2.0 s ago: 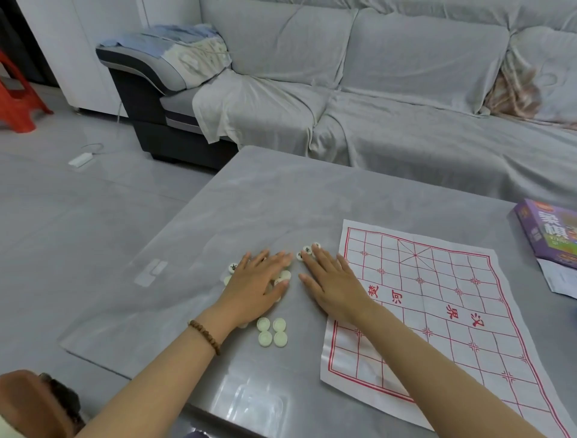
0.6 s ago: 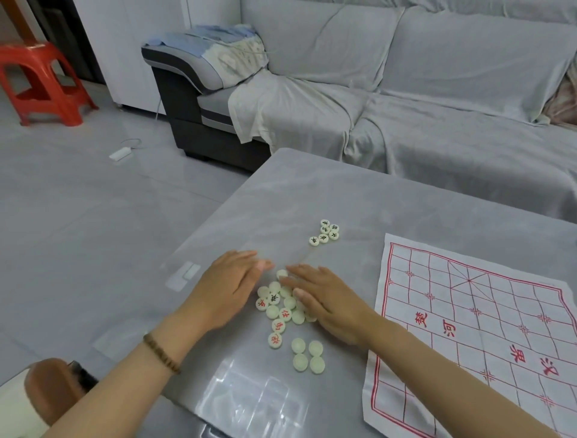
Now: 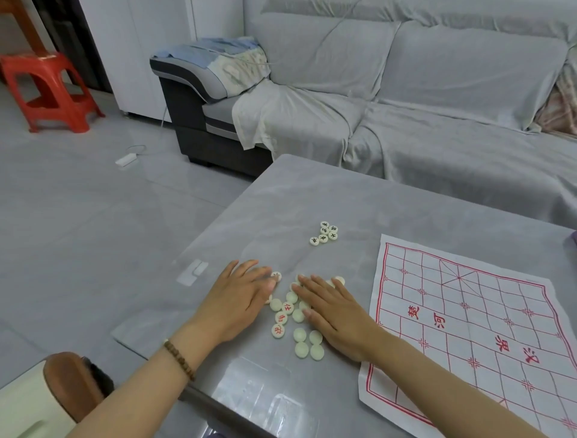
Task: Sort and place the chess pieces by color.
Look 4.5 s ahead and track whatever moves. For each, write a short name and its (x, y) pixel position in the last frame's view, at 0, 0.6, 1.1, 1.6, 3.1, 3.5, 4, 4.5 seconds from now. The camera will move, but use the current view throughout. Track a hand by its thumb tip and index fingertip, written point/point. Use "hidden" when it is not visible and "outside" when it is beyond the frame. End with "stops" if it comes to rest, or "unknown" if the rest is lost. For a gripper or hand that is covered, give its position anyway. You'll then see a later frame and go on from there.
round chess piece with red character: hidden (330, 291) (328, 287) (322, 273) (322, 273) hidden hidden hidden
round chess piece with black character: (339, 282) (340, 286) (343, 285) (342, 275) (338, 250) stops
round chess piece with black character: hidden hidden hidden hidden (300, 283) (300, 273) (300, 265) hidden
left hand: (272, 283)/(282, 270) (305, 244)/(311, 236) (342, 289)/(334, 280) (323, 261)/(322, 263) (302, 274)/(306, 272) (303, 271)/(300, 270) (297, 255)/(296, 255) (319, 246)/(322, 236)
right hand: (308, 308)/(291, 281) (346, 290)/(334, 279) (338, 288)/(336, 281) (342, 274)/(342, 272) (323, 275)/(312, 263) (304, 281)/(307, 278) (314, 269)/(318, 275) (338, 265)/(340, 267)

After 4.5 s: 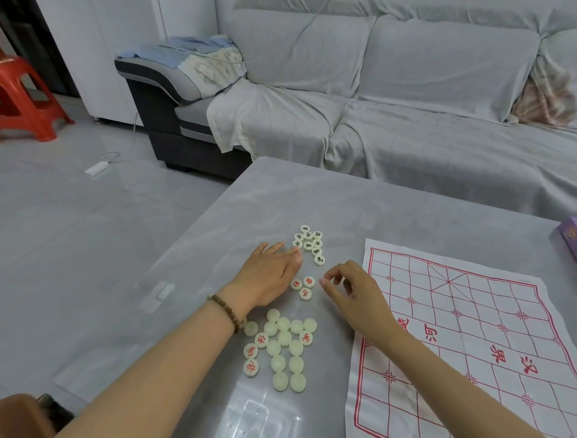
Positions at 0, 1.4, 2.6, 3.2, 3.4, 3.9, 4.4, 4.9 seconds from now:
round chess piece with red character: hidden hidden (240, 308) (265, 292) (272, 282) (266, 280) stops
round chess piece with red character: hidden hidden hidden (284, 323) (284, 322) (298, 299) (295, 308) (295, 308)
left hand: (298, 258)/(302, 246) (308, 308)/(311, 291) (242, 298)/(249, 291) (272, 294)/(266, 288) (275, 279)/(269, 282) (280, 320)/(279, 307) (271, 292)/(274, 287) (245, 347)/(267, 308)
right hand: (319, 279)/(321, 281) (318, 321)/(308, 305) (315, 283)/(319, 256) (291, 330)/(283, 316) (277, 320)/(279, 313) (297, 300)/(294, 298) (310, 323)/(305, 314) (321, 346)/(306, 304)

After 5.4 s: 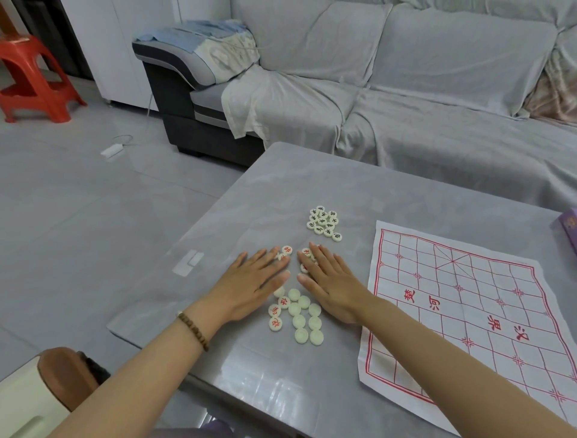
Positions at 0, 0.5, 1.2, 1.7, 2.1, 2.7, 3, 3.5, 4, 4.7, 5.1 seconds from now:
round chess piece with red character: (315, 322) (315, 322) (315, 322) (315, 322) (315, 322) (315, 322) (315, 322) (315, 322) (315, 322) (318, 288) (317, 292)
round chess piece with red character: hidden (278, 291) (277, 279) (275, 279) (281, 265) hidden hidden hidden hidden hidden hidden
round chess piece with black character: hidden (293, 294) (289, 280) (295, 267) (319, 236) stops
round chess piece with red character: hidden hidden hidden (304, 302) (304, 302) (302, 290) (300, 281) (280, 266) hidden hidden hidden
round chess piece with red character: hidden (315, 310) (315, 310) (315, 310) (315, 310) (322, 292) (321, 281) (299, 278) hidden hidden hidden
left hand: (285, 275)/(291, 250) (258, 287)/(276, 266) (279, 274)/(280, 274) (279, 284)/(279, 272) (281, 268)/(280, 261) (304, 291)/(306, 282) (303, 274)/(303, 275) (272, 260)/(284, 257) (293, 319)/(308, 301) (299, 283)/(301, 279) (287, 279)/(295, 271)
right hand: (301, 277)/(299, 250) (287, 255)/(277, 240) (288, 281)/(292, 280) (309, 272)/(295, 259) (329, 250)/(319, 234) (322, 301)/(319, 292) (319, 275)/(317, 274) (315, 305)/(299, 278) (335, 326)/(309, 311) (320, 282)/(321, 283) (324, 294)/(314, 280)

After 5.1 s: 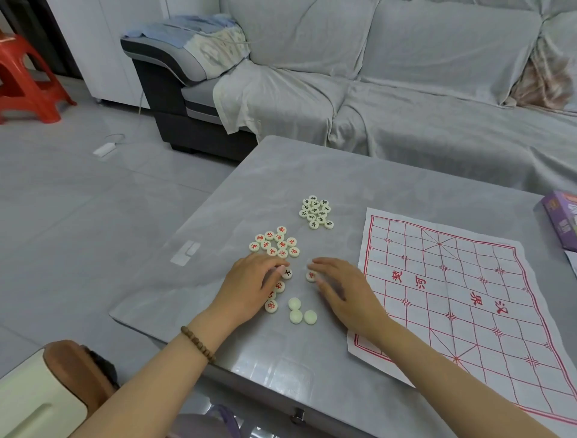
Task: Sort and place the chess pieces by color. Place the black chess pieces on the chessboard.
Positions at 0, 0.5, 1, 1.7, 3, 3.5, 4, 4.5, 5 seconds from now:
round chess piece with red character: (271, 306) (271, 306) (271, 306) hidden (273, 308) (282, 265) (289, 274) (264, 286) (264, 286)
round chess piece with red character: (295, 303) (295, 303) (295, 303) (297, 298) (296, 288) (295, 262) hidden hidden hidden
round chess piece with black character: (310, 317) (310, 317) (310, 317) (321, 296) hidden hidden hidden hidden hidden
left hand: (281, 264)/(289, 257) (296, 264)/(310, 257) (294, 274)/(295, 243) (308, 303)/(305, 292) (302, 305)/(304, 261) (307, 266)/(288, 219) (312, 272)/(312, 242) (356, 272)/(352, 243) (313, 232)/(302, 201)
right hand: (317, 277)/(307, 264) (326, 249)/(320, 235) (318, 289)/(308, 279) (319, 289)/(316, 289) (317, 324)/(304, 286) (312, 243)/(313, 222) (355, 242)/(354, 226) (388, 290)/(397, 263) (330, 235)/(337, 212)

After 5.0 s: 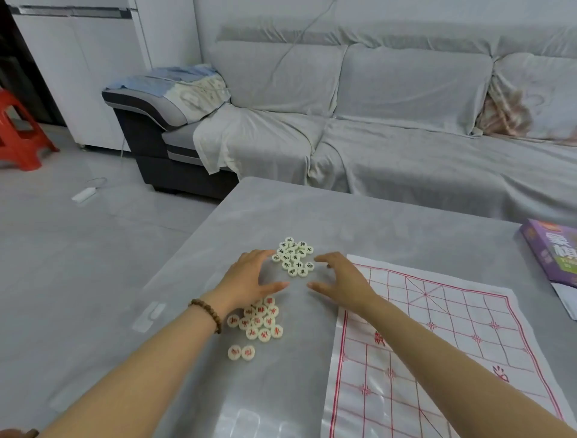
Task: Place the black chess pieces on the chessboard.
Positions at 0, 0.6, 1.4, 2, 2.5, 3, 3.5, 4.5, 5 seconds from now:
pair of black-character chess pieces: hidden hidden (293, 277) (407, 397) stops
pair of black-character chess pieces: hidden (308, 269) (329, 275) (452, 410) stops
pair of black-character chess pieces: hidden hidden hidden hidden hidden hidden hidden (304, 283) (400, 425)
pair of black-character chess pieces: hidden hidden hidden hidden hidden hidden hidden (339, 283) (448, 426)
left hand: (289, 283)/(277, 248) (296, 278)/(292, 264) (303, 283)/(304, 270) (430, 413)/(429, 376) (309, 298)/(291, 256) (310, 274)/(296, 235) (296, 292)/(294, 256) (309, 288)/(311, 269) outside/(431, 409)
right hand: (307, 283)/(314, 257) (299, 275)/(298, 266) (323, 281)/(320, 270) (442, 417)/(433, 394) (338, 296)/(339, 269) (305, 258)/(300, 241) (320, 282)/(309, 263) (338, 289)/(336, 275) outside/(443, 420)

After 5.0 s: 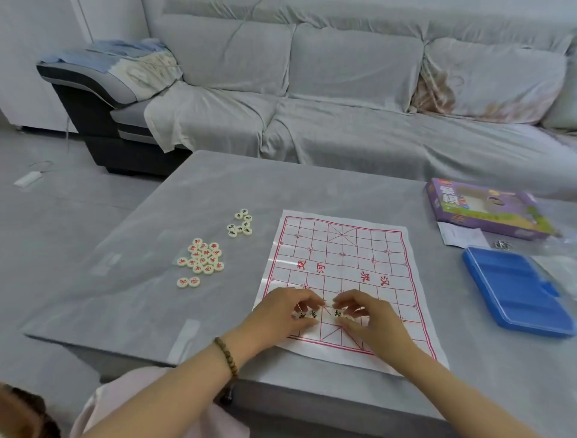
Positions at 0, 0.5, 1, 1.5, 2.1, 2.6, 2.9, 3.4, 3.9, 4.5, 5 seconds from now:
pair of black-character chess pieces: hidden hidden (234, 231) (233, 234) (233, 240) (266, 239) (304, 275) (303, 281) stops
pair of black-character chess pieces: hidden hidden (248, 229) (253, 231) (251, 234) (300, 248) (339, 281) (340, 287) hidden hidden hidden
left hand: (319, 319)/(327, 300) (272, 264)/(274, 256) (239, 234)/(238, 215) (237, 236)/(237, 225) (238, 240)/(238, 234) (271, 240)/(273, 233) (313, 278)/(314, 268) (255, 235)/(255, 228) (226, 214)/(234, 205) (243, 218)/(249, 207) (244, 223)/(245, 219)
right hand: (336, 319)/(333, 304) (308, 269)/(305, 259) (241, 231)/(242, 218) (248, 232)/(244, 228) (246, 237)/(248, 229) (297, 251)/(299, 243) (335, 286)/(335, 277) (300, 247)/(299, 243) (239, 222)/(242, 221) (246, 220)/(248, 211) (250, 223)/(250, 218)

